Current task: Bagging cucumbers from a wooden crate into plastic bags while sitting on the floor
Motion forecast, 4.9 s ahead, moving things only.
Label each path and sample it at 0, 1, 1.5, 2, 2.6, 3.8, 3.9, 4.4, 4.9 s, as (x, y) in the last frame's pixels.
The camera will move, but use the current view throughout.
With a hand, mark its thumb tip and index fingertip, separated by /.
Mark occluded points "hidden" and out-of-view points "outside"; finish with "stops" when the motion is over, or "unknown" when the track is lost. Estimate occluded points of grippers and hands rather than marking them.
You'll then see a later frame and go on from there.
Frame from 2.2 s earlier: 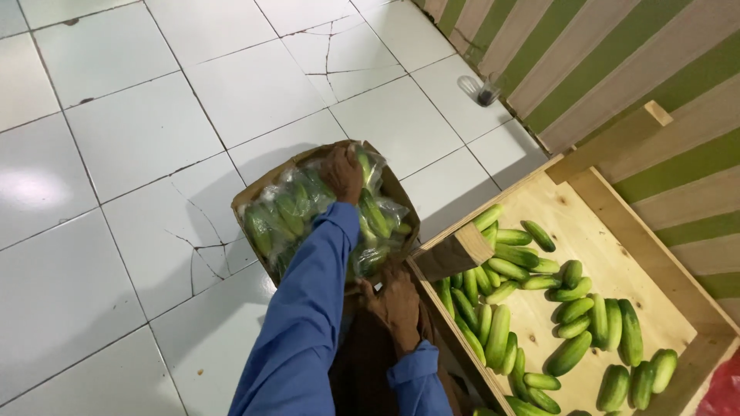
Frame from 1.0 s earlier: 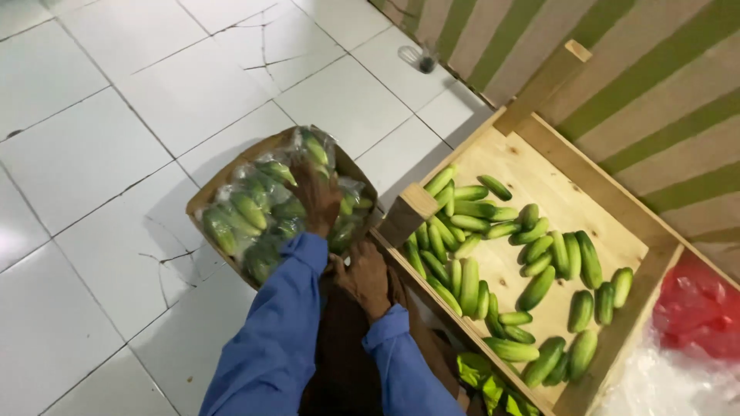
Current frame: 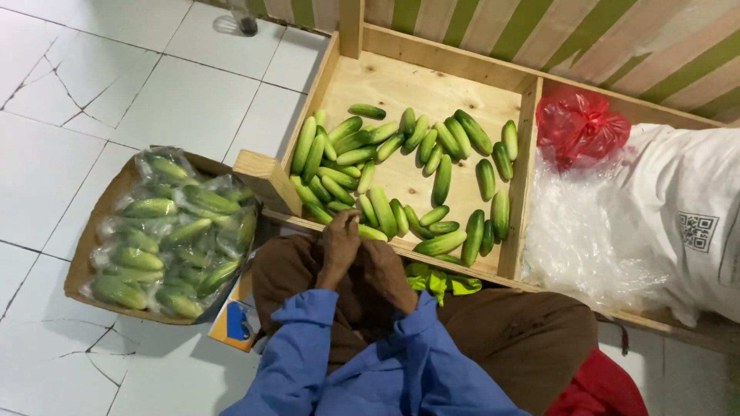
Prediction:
small pale green cucumber: (368, 210) hidden hidden hidden (403, 214) (390, 213) (397, 226) (425, 280) (432, 289)
lime green cloth: (439, 281) (439, 281) (439, 281) (439, 281) (438, 280) (442, 255) (446, 259) (445, 264) (448, 266)
left hand: (355, 217)/(360, 211) (364, 221)/(362, 203) (373, 218)/(368, 206) (407, 211)/(397, 204) (417, 218)/(399, 210) (394, 207)/(390, 199) (391, 218)/(388, 205) (435, 256)/(436, 249) (441, 257)/(443, 254)
right hand: (367, 269)/(359, 240) (379, 225)/(366, 195) (391, 217)/(395, 197) (435, 253)/(446, 240) (420, 281)/(417, 277) (462, 256)/(473, 244) (460, 260)/(474, 249) (458, 259)/(464, 250) (463, 266)/(466, 258)

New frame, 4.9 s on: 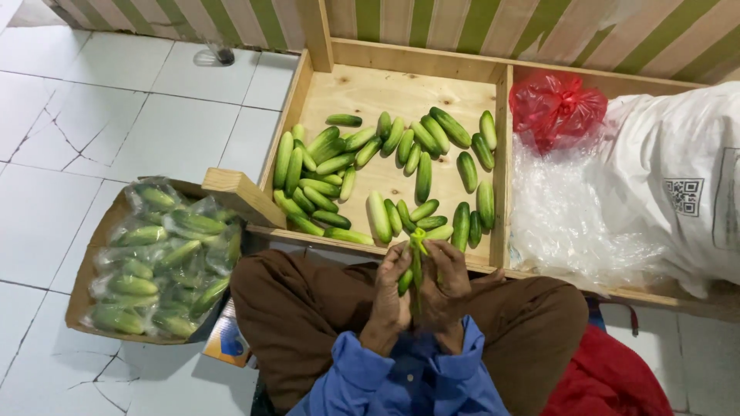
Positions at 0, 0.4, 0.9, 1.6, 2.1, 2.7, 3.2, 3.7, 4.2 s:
small pale green cucumber: (406, 280) (400, 275) (407, 261) (386, 223) (497, 218) (520, 228) (472, 198) (397, 198) (405, 219)
clear plastic bag: hidden hidden hidden hidden hidden (583, 231) (502, 192) (411, 181) (386, 194)
lime green cloth: (417, 254) (404, 261) (409, 259) (397, 270) (404, 273) (410, 277) stops
left hand: (411, 246)/(414, 244) (393, 245)/(402, 244) (385, 250)/(398, 230) (393, 219)/(393, 223) (512, 222)/(505, 217) (533, 229)/(526, 227) (473, 181)/(488, 176) (403, 189)/(402, 177) (385, 206)/(375, 186)
right hand: (425, 250)/(425, 242) (419, 262)/(414, 251) (433, 248)/(416, 243) (407, 305)/(401, 275) (537, 233)/(553, 207) (591, 226)/(588, 222) (531, 220)/(523, 212) (442, 218)/(449, 203) (394, 231)/(399, 219)

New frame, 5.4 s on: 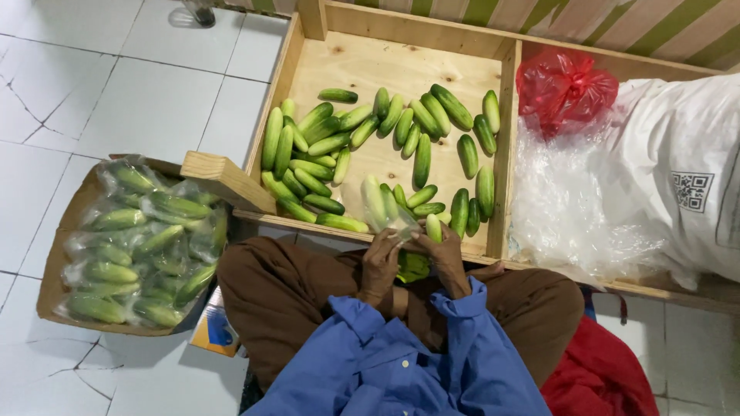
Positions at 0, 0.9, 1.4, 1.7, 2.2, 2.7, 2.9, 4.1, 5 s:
small pale green cucumber: (434, 230) (425, 238) (409, 249) (408, 240) (402, 230) (399, 225) (397, 229) (410, 239) (422, 254)
clear plastic bag: (386, 210) (381, 210) (386, 213) (389, 207) (388, 211) (401, 219) (400, 227) (412, 240) (425, 254)
left hand: (399, 242)/(401, 240) (378, 236)/(381, 232) (396, 244)/(398, 243) (397, 243)/(397, 240) (389, 244)/(393, 238) (396, 255)/(393, 249) (397, 266)/(402, 261) (395, 237)/(387, 230) (407, 246)/(401, 236)
right hand: (410, 234)/(420, 223) (421, 235)/(421, 222) (408, 257)/(420, 223) (402, 252)/(411, 238) (404, 252)/(413, 243) (410, 256)/(417, 258) (412, 263)/(422, 275) (427, 262)/(430, 236) (447, 254)/(453, 246)

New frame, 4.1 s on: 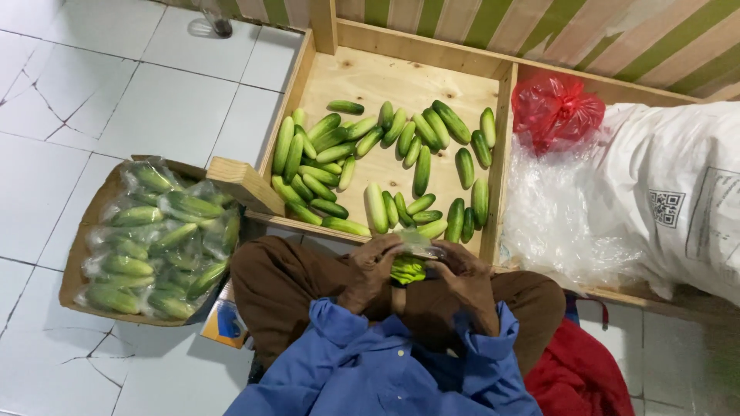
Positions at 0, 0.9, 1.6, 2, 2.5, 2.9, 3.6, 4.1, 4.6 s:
small pale green cucumber: (412, 242) (423, 255) (406, 267) (394, 271) (412, 280) (418, 281) (401, 299) stops
clear plastic bag: (414, 243) (426, 255) (410, 266) (402, 273) (418, 278) (422, 280) (407, 292) (417, 277) (409, 289)
left hand: (399, 239)/(391, 233) (410, 247)/(405, 238) (407, 252)/(405, 252) (427, 277)/(412, 256) (418, 269)/(422, 256) (420, 268)/(422, 261) (421, 284)/(429, 263) (422, 275)/(423, 267) (418, 267)/(414, 272)
right hand: (427, 262)/(431, 239) (446, 255)/(451, 248) (438, 293)/(432, 265) (427, 282)/(429, 265) (433, 273)/(443, 267) (437, 272)/(444, 271) (426, 281)/(430, 273) (430, 279)/(431, 269) (422, 280)/(419, 263)

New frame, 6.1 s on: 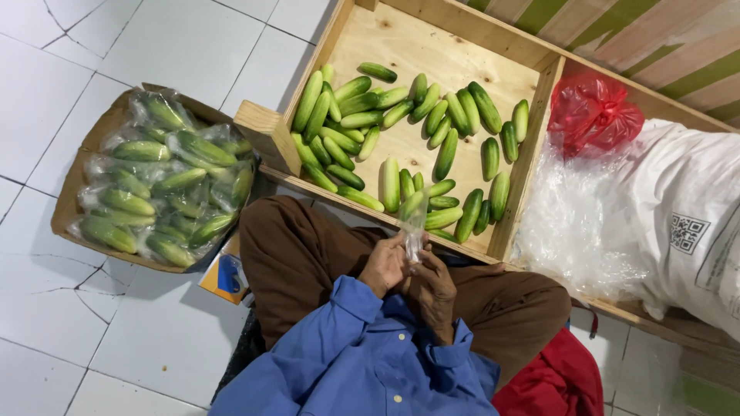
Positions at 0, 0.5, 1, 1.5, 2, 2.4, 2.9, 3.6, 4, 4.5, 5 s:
small pale green cucumber: (412, 208) (412, 212) (411, 216) (425, 215) (405, 213) (402, 218) (406, 213) (405, 213) (403, 212) (408, 216) (380, 218)
clear plastic bag: (413, 220) (412, 223) (410, 222) (423, 213) (404, 210) (400, 213) (406, 209) (405, 207) (403, 207) (408, 211) (379, 207)
left hand: (405, 226)/(424, 235) (408, 238)/(409, 238) (413, 227)/(412, 219) (414, 224)/(417, 221) (399, 212)/(404, 206) (399, 207)/(398, 202) (403, 203)/(405, 196) (402, 202)/(398, 199) (400, 198)/(400, 199) (407, 212)/(401, 209) (363, 208)/(364, 205)
right hand: (414, 274)/(409, 265) (422, 267)/(423, 258) (418, 258)/(419, 249) (426, 230)/(421, 228) (412, 210)/(412, 207) (406, 213)/(402, 206) (408, 201)/(407, 207) (409, 211)/(411, 201) (408, 207)/(407, 203) (409, 207)/(409, 208) (375, 202)/(371, 195)

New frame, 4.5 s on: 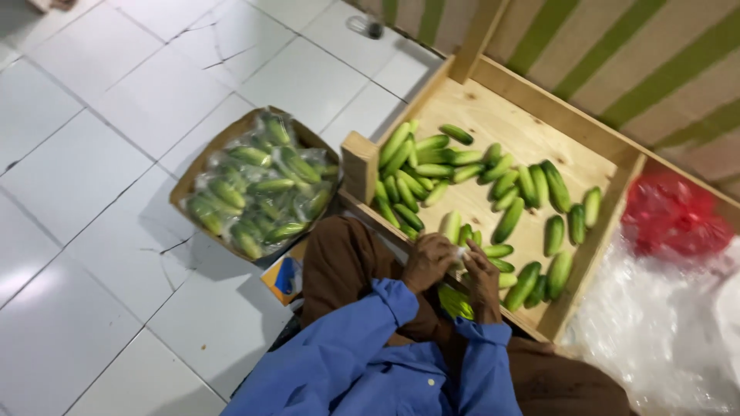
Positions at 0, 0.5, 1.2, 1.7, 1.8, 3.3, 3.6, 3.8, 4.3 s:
small pale green cucumber: (458, 263) (435, 254) (315, 202) (266, 137) (267, 133) (257, 134) stops
clear plastic bag: (459, 259) (436, 244) (311, 197) (265, 136) (266, 131) (256, 132) stops
left hand: (459, 259)/(453, 254) (424, 238)/(425, 237) (285, 191)/(287, 190) (243, 127)/(244, 134) (241, 127)/(242, 133) (331, 191)/(337, 182) (380, 214)/(384, 208) (415, 231)/(421, 227) (485, 264)/(492, 249)
right hand: (463, 254)/(462, 254) (435, 237)/(431, 231) (300, 210)/(320, 176) (300, 213)/(305, 194) (299, 214)/(305, 194) (324, 220)/(326, 209) (363, 238)/(366, 227) (399, 260)/(403, 247) (499, 256)/(511, 231)

